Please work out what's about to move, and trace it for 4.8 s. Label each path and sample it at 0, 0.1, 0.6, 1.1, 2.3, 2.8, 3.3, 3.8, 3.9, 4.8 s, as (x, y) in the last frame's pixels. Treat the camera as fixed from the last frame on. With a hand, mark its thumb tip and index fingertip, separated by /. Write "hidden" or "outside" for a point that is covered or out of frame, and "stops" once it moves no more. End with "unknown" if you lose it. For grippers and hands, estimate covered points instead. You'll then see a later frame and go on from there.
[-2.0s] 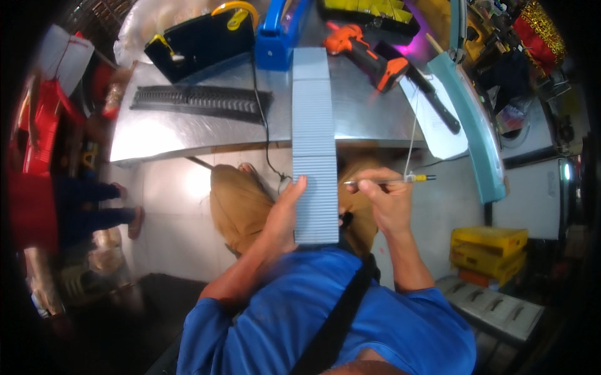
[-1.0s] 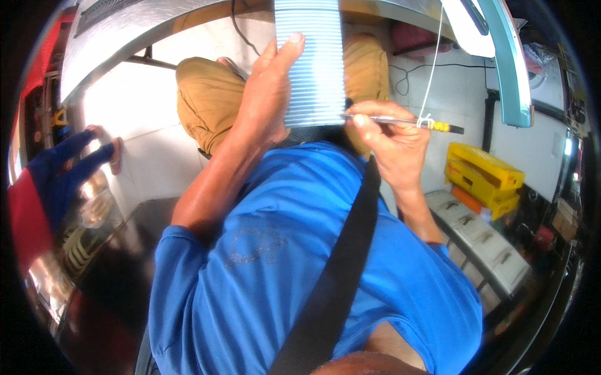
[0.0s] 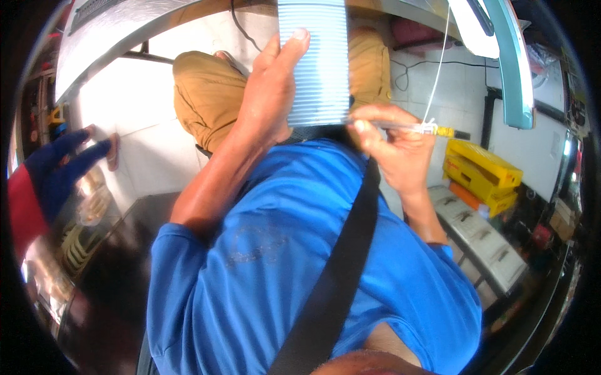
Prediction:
long ribbed blue-gray strip: (315, 37) (313, 38) (307, 32) (309, 33) (152, 53) (164, 41) stops
pen with yellow band and string: (409, 128) (410, 121) (417, 131) (406, 112) (406, 17) (380, 16) (379, 20) stops
left hand: (300, 32)/(323, 41) (300, 33)/(323, 41) (286, 43)/(272, 6) (277, 44)/(263, 5) (256, 48)/outside (256, 47)/outside (251, 43)/outside stops
right hand: (355, 124)/(355, 114) (355, 118)/(355, 110) (376, 134)/(371, 125) (374, 116)/(366, 105) (359, 11)/(351, 1) (331, 15)/(327, 7) (327, 20)/(325, 11) (330, 18)/(327, 9) (331, 15)/(328, 7) (328, 20)/(326, 10)

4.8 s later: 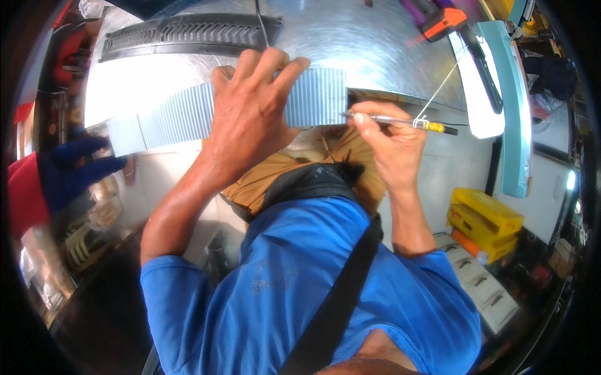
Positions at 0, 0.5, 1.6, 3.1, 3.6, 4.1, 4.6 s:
long ribbed blue-gray strip: (207, 111) (207, 110) (207, 109) (182, 79) (199, 61) (199, 72) (212, 50)
pen with yellow band and string: (400, 122) (399, 125) (400, 112) (422, 101) (424, 95) (411, 90) (444, 91)
left hand: (282, 120)/(304, 62) (282, 119)/(304, 62) (284, 119)/(302, 61) (275, 100)/(302, 54) (274, 81)/(284, 48) (272, 82)/(287, 52) (321, 70)/(323, 48)
right hand: (354, 117)/(353, 107) (353, 119)/(351, 111) (352, 111)/(351, 104) (387, 91)/(381, 81) (396, 82)/(386, 74) (384, 82)/(377, 73) (426, 75)/(416, 66)

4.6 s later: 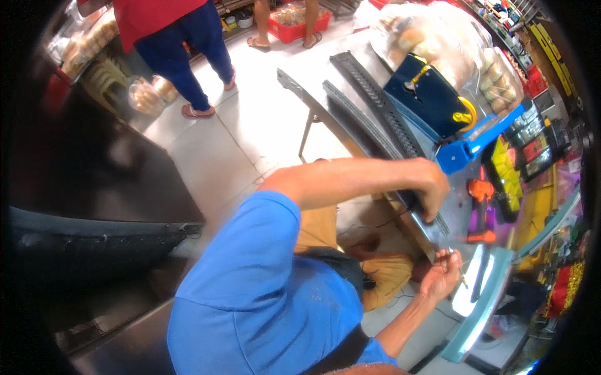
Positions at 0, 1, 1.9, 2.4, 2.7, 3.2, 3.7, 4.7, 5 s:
long ribbed blue-gray strip: (387, 150) (414, 167) (385, 175) (389, 179) (387, 179) (385, 180) (386, 180) (385, 175) (406, 169)
pen with yellow band and string: (457, 270) hidden (445, 273) (445, 268) (445, 267) (446, 269) (446, 271) (443, 273) (448, 268)
left hand: (423, 218)/(426, 207) (439, 236)/(447, 218) (404, 220)/(436, 212) (400, 223)/(434, 213) (399, 223)/(434, 214) (396, 225)/(433, 213) (396, 222)/(434, 214) (399, 218)/(433, 204) (420, 216)/(453, 193)
right hand: (456, 256)/(454, 250) (483, 246)/(481, 238) (433, 256)/(434, 252) (430, 250)/(431, 246) (430, 250)/(432, 246) (429, 251)/(431, 248) (429, 252)/(431, 249) (430, 258)/(432, 253) (437, 253)/(439, 247)

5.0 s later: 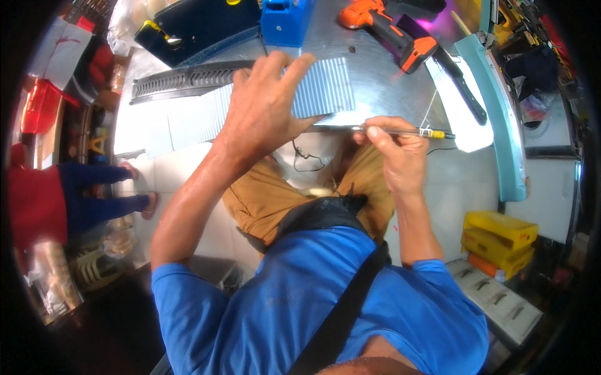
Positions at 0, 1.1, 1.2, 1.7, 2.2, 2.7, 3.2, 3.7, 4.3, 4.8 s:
long ribbed blue-gray strip: (233, 108) (240, 134) (240, 135) (239, 134) (240, 133) (239, 132) (241, 130) (311, 124) stops
pen with yellow band and string: (404, 131) (395, 108) (396, 109) (395, 109) (396, 104) (394, 101) (427, 110) (423, 127) (403, 110) (395, 100)
left hand: (310, 115)/(310, 59) (303, 150)/(323, 102) (303, 149)/(323, 101) (303, 150)/(324, 101) (302, 150)/(323, 101) (300, 150)/(324, 103) (315, 149)/(328, 99) (332, 139)/(294, 64) (337, 130)/(290, 72) (335, 131)/(289, 83)
right hand: (370, 130)/(367, 121) (361, 112)/(359, 105) (362, 111)/(359, 105) (361, 113)/(359, 107) (361, 115)/(360, 111) (359, 106)/(357, 102) (394, 103)/(391, 97) (387, 111)/(381, 101) (361, 96)/(361, 86) (361, 90)/(360, 81)

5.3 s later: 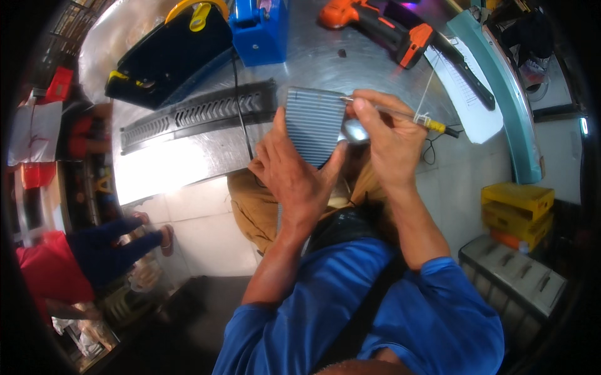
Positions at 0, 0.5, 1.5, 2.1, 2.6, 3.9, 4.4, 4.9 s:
long ribbed blue-gray strip: (310, 145) (312, 146) (310, 145) (234, 179) (218, 173) (247, 143) stops
pen with yellow band and string: (402, 115) (402, 118) (409, 91) (391, 73) stops
large black knife: (451, 54) (451, 54) (451, 54) (451, 54) (451, 54) (404, 117) (380, 116) (380, 116)
left hand: (340, 150)/(281, 109) (337, 150)/(281, 108) (337, 143)/(283, 104) (304, 181)/(309, 110) (274, 170)/(284, 109) (349, 140)/(329, 87) stops
right hand: (355, 103)/(355, 93) (356, 107)/(355, 98) (378, 91)/(368, 99) (424, 266)/(406, 242) (389, 369)/outside (394, 173)/(388, 166) (377, 173)/(376, 161) (374, 175)/(377, 159)

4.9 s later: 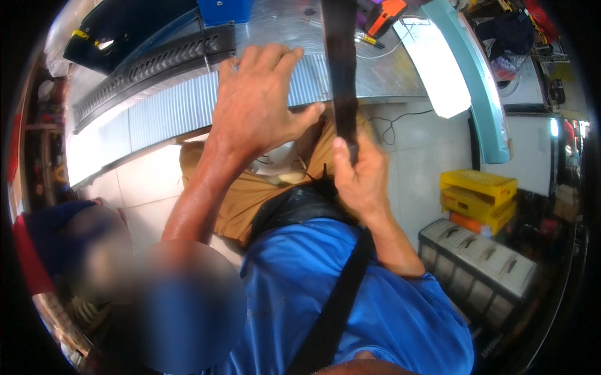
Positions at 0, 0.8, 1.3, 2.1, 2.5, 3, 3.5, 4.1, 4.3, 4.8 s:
large black knife: (344, 80) (343, 78) (345, 78) (346, 78) (344, 75) (347, 78) (374, 76) (345, 69) (349, 73) (372, 78)
right hand: (336, 140)/(338, 124) (336, 140)/(344, 112) (339, 142)/(347, 109) (339, 140)/(346, 115) (339, 134)/(352, 128) (339, 129)/(350, 119) (347, 121)/(361, 105) (339, 117)/(357, 104) (338, 122)/(355, 113) (339, 121)/(360, 111)

